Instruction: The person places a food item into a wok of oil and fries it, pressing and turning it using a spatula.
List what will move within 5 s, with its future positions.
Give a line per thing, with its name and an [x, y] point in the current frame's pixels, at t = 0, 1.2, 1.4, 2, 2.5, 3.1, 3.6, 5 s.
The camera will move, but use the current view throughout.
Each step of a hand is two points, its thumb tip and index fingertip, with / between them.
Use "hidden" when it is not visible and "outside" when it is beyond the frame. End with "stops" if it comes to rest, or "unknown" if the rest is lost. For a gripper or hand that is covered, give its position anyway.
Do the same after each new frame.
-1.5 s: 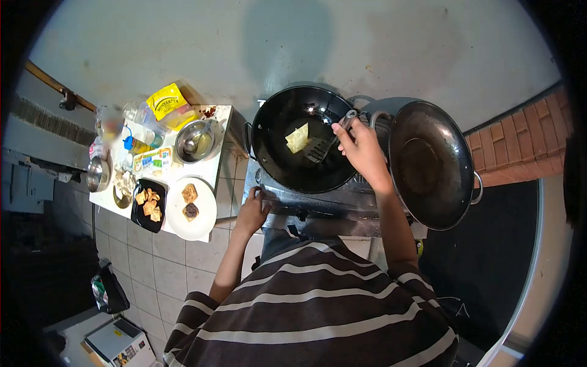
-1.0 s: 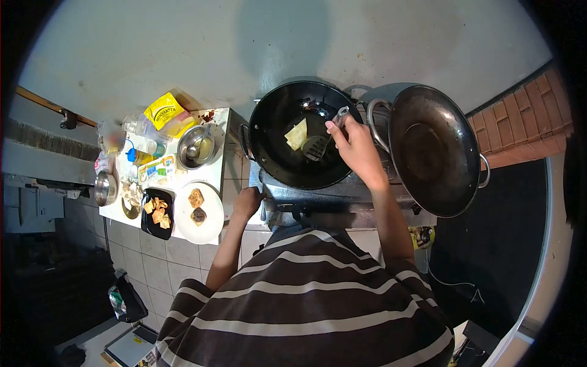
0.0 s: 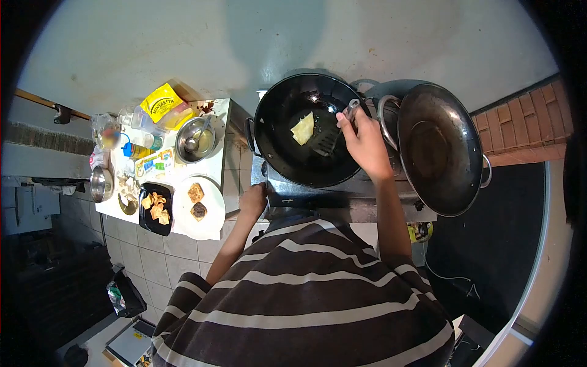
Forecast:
slotted metal spatula: [336, 135] [340, 135] [336, 135] [338, 141] [334, 137] [331, 142] [335, 153] [351, 156]
left hand: [267, 189]/[264, 189] [267, 186]/[264, 188] [268, 187]/[264, 188] [269, 188]/[263, 191] [269, 186]/[266, 197] [270, 184]/[266, 195] [254, 207]/[258, 204] [279, 202]/[272, 186]
right hand: [341, 114]/[348, 116] [346, 115]/[351, 115] [343, 116]/[349, 116] [343, 119]/[348, 119] [345, 119]/[348, 119] [342, 122]/[344, 123] [343, 124]/[344, 126] [362, 133]/[365, 133]

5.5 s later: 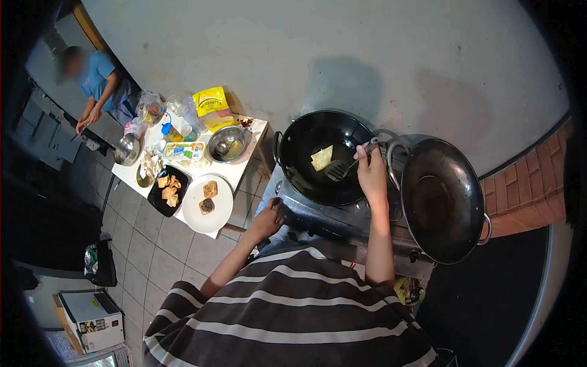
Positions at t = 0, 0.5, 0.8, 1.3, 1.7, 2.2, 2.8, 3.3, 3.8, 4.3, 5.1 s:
slotted metal spatula: [350, 165] [349, 169] [349, 163] [349, 168] [347, 166] [346, 158] [337, 162] [330, 167] [345, 167] [337, 169] [353, 162]
pale folded dough parcel: [322, 158] [322, 158] [322, 158] [322, 158] [322, 158] [322, 158] [321, 155] [322, 156] [328, 154] [329, 154] [333, 145]
left hand: [285, 216]/[281, 200] [284, 216]/[282, 201] [274, 204]/[270, 203] stops
right hand: [360, 145]/[363, 147] [357, 143]/[360, 148] [360, 143]/[362, 147] [358, 145]/[360, 150] [357, 145]/[360, 149] [357, 143]/[360, 146] [354, 148]/[355, 152] [359, 147]/[356, 155] [357, 151]/[361, 156] [360, 158]/[358, 164] [366, 154]/[367, 159]

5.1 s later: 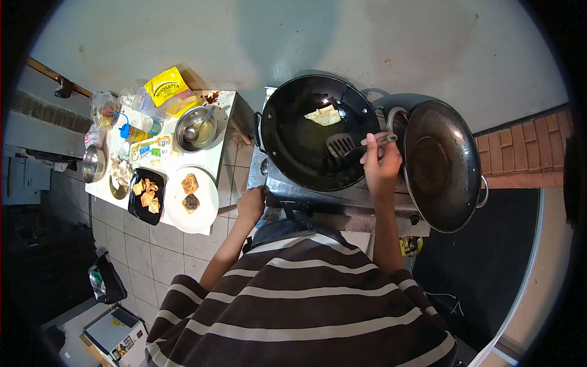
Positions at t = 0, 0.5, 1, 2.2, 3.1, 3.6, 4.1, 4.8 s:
slotted metal spatula: [356, 145] [348, 143] [349, 144] [337, 151] [346, 152] [341, 159] [329, 159] [324, 160]
left hand: [266, 189]/[263, 192] [266, 190]/[262, 190] [264, 190]/[263, 190] [267, 191]/[263, 191] [266, 191]/[263, 190] [266, 191]/[263, 189] [255, 215]/[249, 216] [317, 352]/[319, 350]
right hand: [371, 135]/[372, 140] [360, 128]/[363, 134] [362, 138]/[363, 142] [343, 131]/[350, 132] [354, 139]/[358, 144] [355, 163]/[356, 161] [343, 185]/[351, 181] outside

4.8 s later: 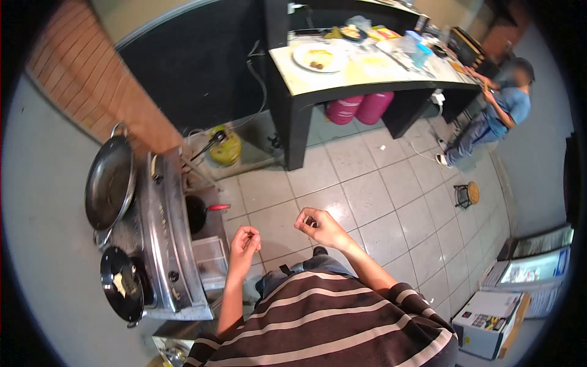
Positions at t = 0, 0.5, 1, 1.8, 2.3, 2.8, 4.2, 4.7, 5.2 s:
slotted metal spatula: [135, 281] [135, 281] [135, 281] [135, 281] [135, 281] [135, 281] [114, 277] [117, 276] [118, 285]
left hand: [258, 234]/[257, 232] [311, 218]/[310, 219] [318, 216]/[317, 219] [313, 224]/[313, 228] [215, 293]/[221, 292] [177, 336]/[183, 335] [175, 314]/[180, 311] [177, 307]/[185, 311] [177, 308]/[188, 309]
right hand: [296, 223]/[299, 223] [346, 205]/[348, 207] [356, 203]/[356, 207] [352, 207]/[352, 216] [219, 238]/[234, 243] [140, 264]/[149, 264] [99, 275]/[102, 273] [94, 276]/[96, 272] [104, 282]/[106, 280]

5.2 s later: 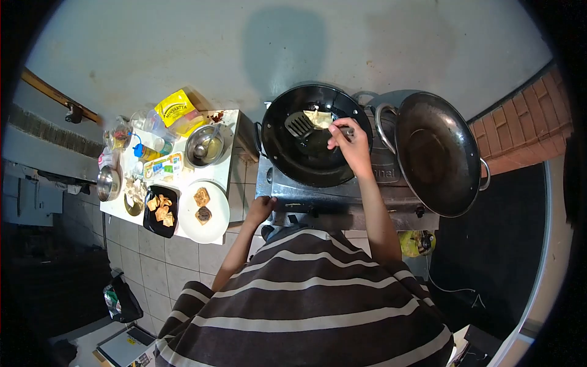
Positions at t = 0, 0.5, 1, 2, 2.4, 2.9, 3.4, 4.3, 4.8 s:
slotted metal spatula: [320, 128] [334, 129] [342, 120] [344, 140] [347, 142] [350, 147] [344, 137] [339, 143] [341, 143]
pale folded dough parcel: [319, 119] [320, 126] [306, 139] stops
right hand: [332, 124]/[333, 126] [340, 122]/[345, 127] [344, 129]/[347, 127] [344, 125]/[353, 130] [347, 118]/[354, 127] [347, 123]/[355, 133] [346, 117]/[352, 121] stops

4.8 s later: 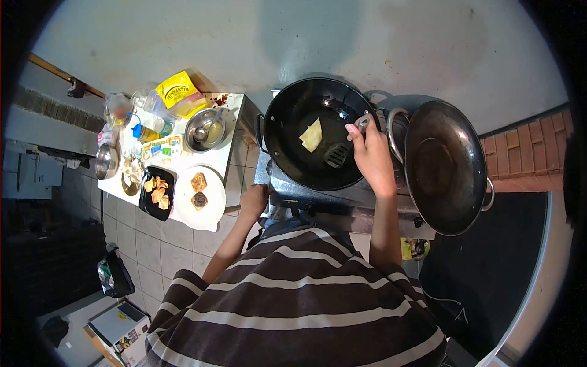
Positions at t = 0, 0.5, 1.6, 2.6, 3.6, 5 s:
slotted metal spatula: [348, 147] [346, 144] [348, 148] [343, 142] [328, 153] [345, 146]
pale folded dough parcel: [312, 136] [312, 136] [312, 136] [312, 136] [313, 133] [320, 120]
right hand: [352, 123]/[359, 126] [355, 121]/[361, 125] [356, 126]/[362, 131] [354, 124]/[357, 129] [359, 129]/[357, 138] [384, 133]/[378, 138]

